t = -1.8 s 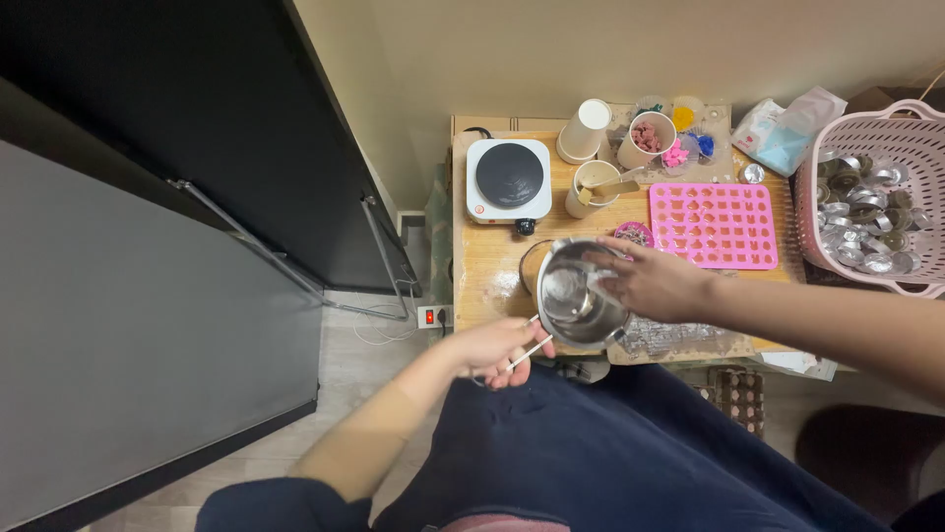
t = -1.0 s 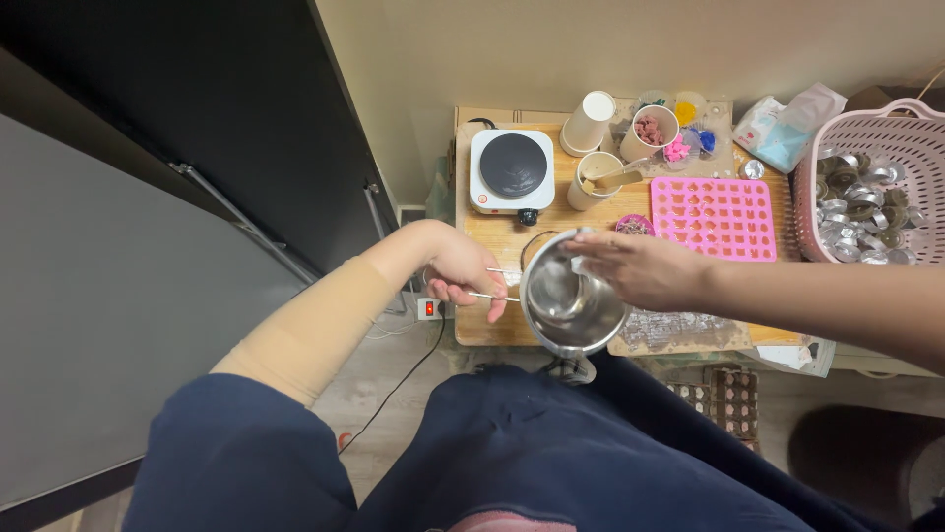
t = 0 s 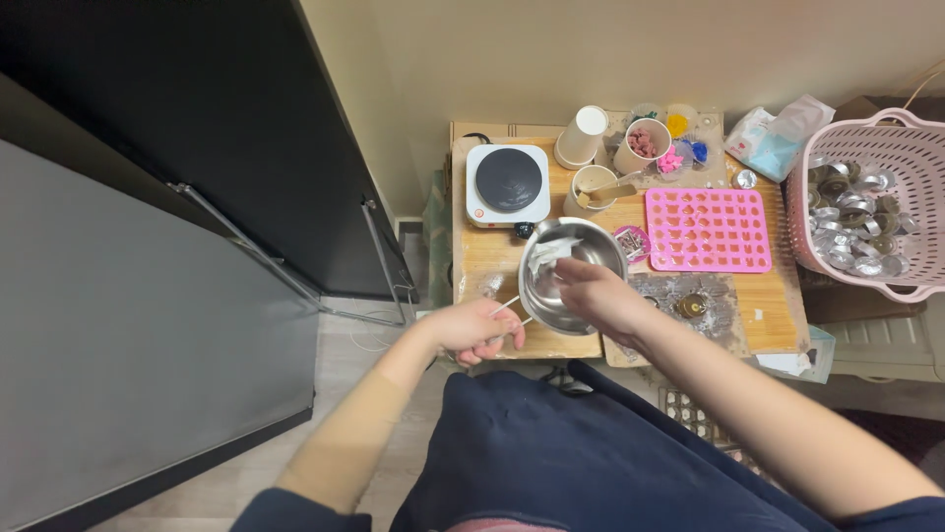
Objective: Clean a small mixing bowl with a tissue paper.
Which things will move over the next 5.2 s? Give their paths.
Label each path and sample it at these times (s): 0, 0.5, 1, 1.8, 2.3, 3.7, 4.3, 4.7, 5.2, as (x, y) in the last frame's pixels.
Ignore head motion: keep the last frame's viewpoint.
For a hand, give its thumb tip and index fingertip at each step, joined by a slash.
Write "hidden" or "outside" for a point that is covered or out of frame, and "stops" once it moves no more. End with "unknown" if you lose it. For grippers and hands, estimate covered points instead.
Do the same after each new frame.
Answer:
stainless steel bowl with wire handle: (571, 276) (589, 283) (575, 276) (552, 272) (568, 278) (566, 296) (576, 301) (593, 306) (588, 304)
crumpled white tissue: (551, 257) (558, 264) (542, 266) (559, 296) (539, 294) (535, 329) (562, 330) (544, 320) (554, 331)
left hand: (515, 324)/(515, 348) (539, 338)/(542, 362) (533, 337)/(534, 363) (506, 333)/(498, 356) (529, 348)/(524, 371) (546, 374)/(546, 398) (553, 379)/(548, 404) (560, 381)/(557, 406) (558, 381)/(555, 407)
right hand: (565, 292)/(556, 265) (566, 256)/(561, 250) (538, 270)/(532, 272) (580, 296)/(553, 288) (551, 283)/(539, 276) (543, 341)/(530, 333) (577, 327)/(559, 324) (570, 334)/(568, 338) (559, 340)/(544, 317)

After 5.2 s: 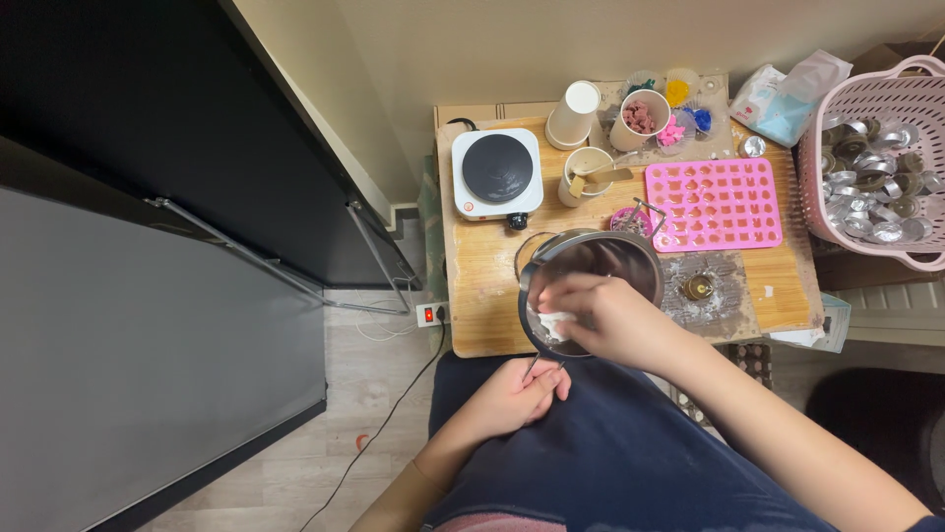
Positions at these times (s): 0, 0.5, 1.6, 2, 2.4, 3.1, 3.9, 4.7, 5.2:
crumpled white tissue: (554, 324) (562, 343) (537, 316) (548, 336) (550, 324) (546, 317) (567, 341) (564, 350) (547, 300)
right hand: (559, 333)/(542, 310) (568, 345)/(556, 340) (543, 314)/(535, 307) (555, 338)/(550, 333) (567, 320)/(557, 309) (548, 316)/(543, 309) (580, 337)/(568, 330) (573, 351)/(562, 344) (557, 296)/(563, 288)

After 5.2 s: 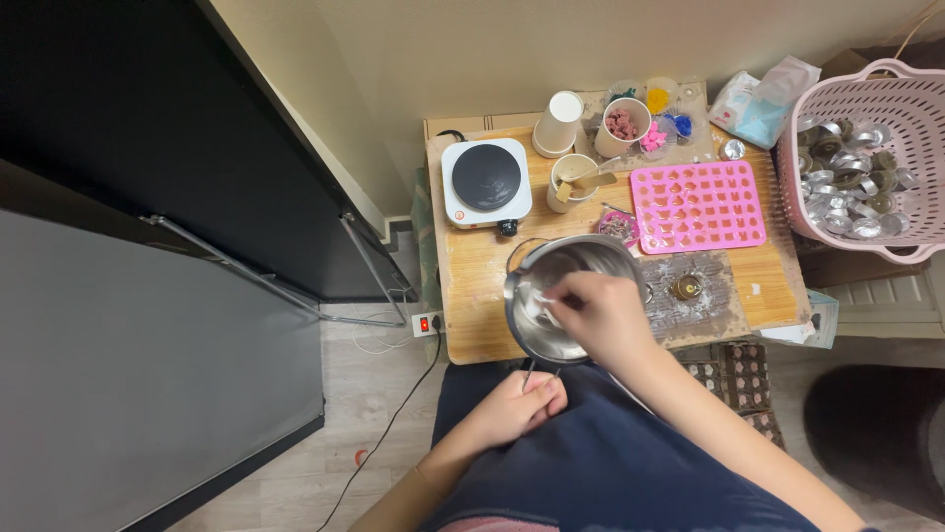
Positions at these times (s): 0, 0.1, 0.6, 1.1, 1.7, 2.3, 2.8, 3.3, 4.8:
stainless steel bowl with wire handle: (574, 299) (566, 298) (579, 305) (573, 299) (564, 294) (560, 298) (578, 300) (567, 300) (529, 287)
crumpled white tissue: (539, 307) (536, 328) (533, 299) (545, 293) (525, 306) (557, 303) (552, 310) (546, 317) (513, 301)
left hand: (559, 385)/(550, 414) (555, 381)/(545, 413) (559, 391)/(552, 418) (558, 382)/(552, 412) (562, 382)/(554, 411) (551, 379)/(546, 409) (563, 380)/(553, 408) (561, 381)/(554, 408) (540, 367)/(538, 397)
right hand: (549, 303)/(554, 295) (552, 325)/(549, 318) (542, 304)/(544, 296) (562, 300)/(561, 290) (523, 302)/(520, 290) (572, 321)/(575, 322) (578, 306)/(555, 275) (552, 320)/(549, 314) (503, 283)/(501, 278)

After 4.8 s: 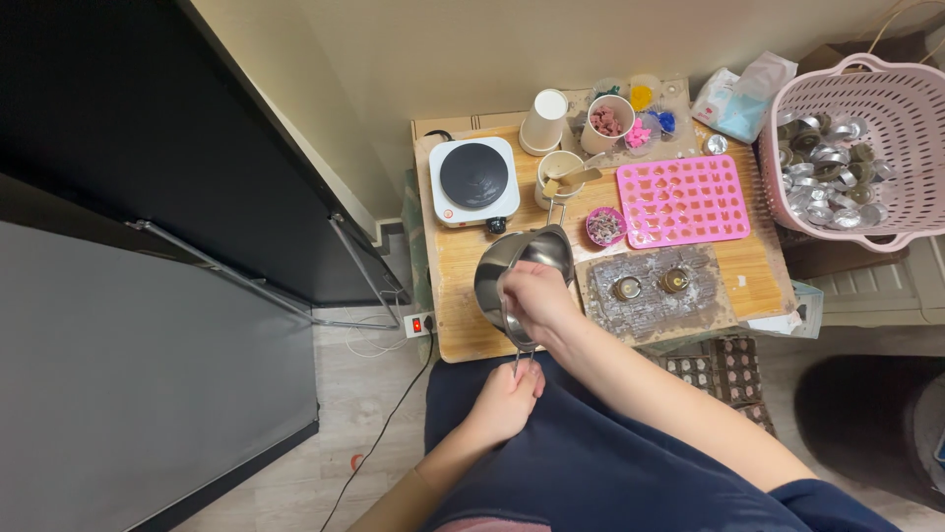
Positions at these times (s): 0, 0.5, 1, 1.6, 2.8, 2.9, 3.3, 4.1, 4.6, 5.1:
stainless steel bowl with wire handle: (524, 285) (497, 273) (586, 269) (695, 249) (748, 225) (749, 226) (749, 224) (751, 229) (758, 233) (822, 204)
crumpled white tissue: (508, 300) (566, 265) (700, 285) (832, 316) (789, 307) (790, 309) hidden hidden hidden hidden
folded white tissue: hidden hidden hidden hidden hidden hidden hidden (805, 296) (844, 323) (871, 301)
left hand: (536, 365)/(535, 395) (516, 348)/(522, 377) (564, 335)/(576, 357) (689, 326)/(685, 354) (759, 300)/(752, 322) (759, 301)/(751, 322) (762, 295)/(755, 318) (765, 300)/(758, 323) (770, 307)/(762, 328) (858, 301)/(854, 302)
right hand: (498, 282)/(496, 277) (578, 253)/(565, 247) (718, 282)/(712, 281) (846, 320)/(837, 315) (768, 317)/(791, 314) (770, 321)/(777, 324) (825, 309)/(828, 307) (799, 316)/(795, 311) (865, 318)/(855, 311) (898, 294)/(876, 283)

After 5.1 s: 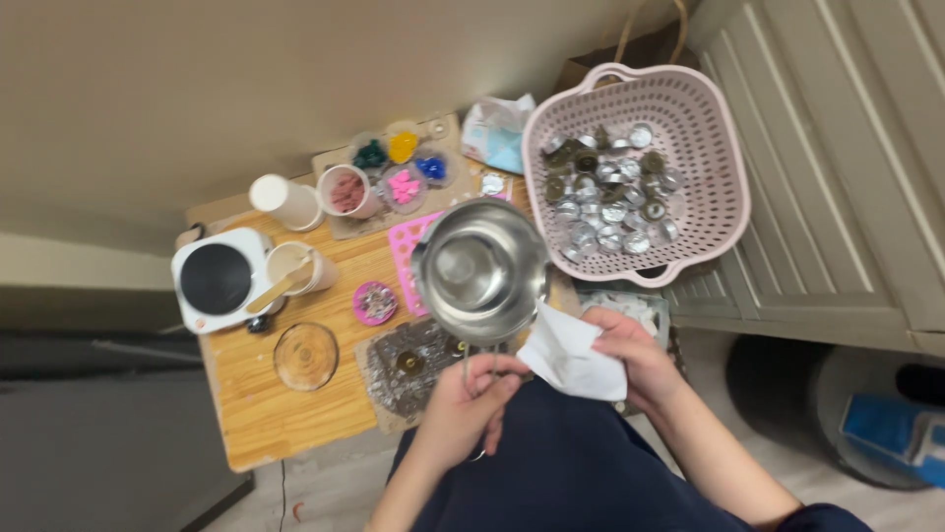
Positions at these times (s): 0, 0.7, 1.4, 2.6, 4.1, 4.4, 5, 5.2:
stainless steel bowl with wire handle: (481, 272) (448, 287) (462, 300) (475, 306) (509, 309) (496, 307) (487, 309) (475, 303)
folded white tissue: (573, 355) (534, 353) (431, 304) (454, 339) (506, 333) (467, 306) (449, 303) (447, 336)
left hand: (515, 380)/(526, 374) (489, 395)/(498, 398) (482, 379)/(504, 379) (486, 392)/(513, 389) (493, 387)/(515, 385) (497, 390)/(512, 389) (493, 393)/(507, 389) (491, 385)/(506, 382)
right hand: (595, 343)/(580, 331) (526, 356)/(526, 332) (425, 298)/(423, 289) (462, 337)/(453, 328) (509, 335)/(520, 323) (466, 308)/(468, 304) (444, 297)/(445, 298) (455, 339)/(457, 339)

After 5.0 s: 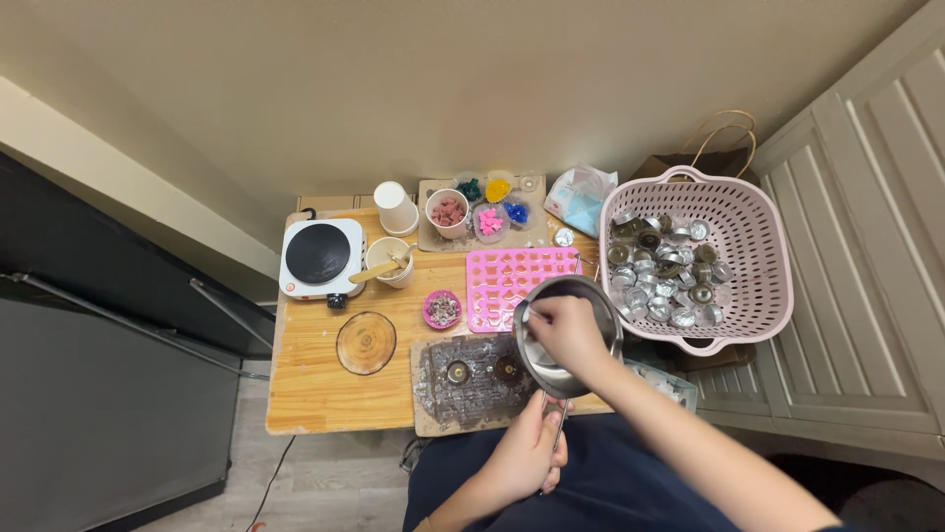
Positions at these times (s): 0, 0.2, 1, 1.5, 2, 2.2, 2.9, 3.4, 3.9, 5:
stainless steel bowl with wire handle: (569, 335) (557, 328) (563, 331) (521, 331) (528, 329) (525, 334) (557, 343) (551, 351) (551, 370) (555, 360)
folded white tissue: (532, 322) (525, 351) (529, 344) (507, 366) (516, 356) (520, 357) (571, 323) (563, 321) (552, 328) (531, 316)
left hand: (558, 412)/(571, 413) (557, 405)/(569, 407) (558, 394)/(567, 421) (544, 403)/(549, 431) (547, 416)/(551, 436) (540, 405)/(546, 431) (539, 405)/(555, 437) (499, 379)/(492, 423) (494, 383)/(464, 423) (501, 387)/(474, 427)
right hand: (529, 316)/(528, 317) (531, 355)/(533, 356) (530, 356)/(521, 369) (522, 407)/(517, 392) (514, 414)/(499, 370) (528, 423)/(501, 375) (600, 415)/(579, 356) (603, 418)/(595, 346) (601, 403)/(606, 347) (556, 317)/(559, 283)

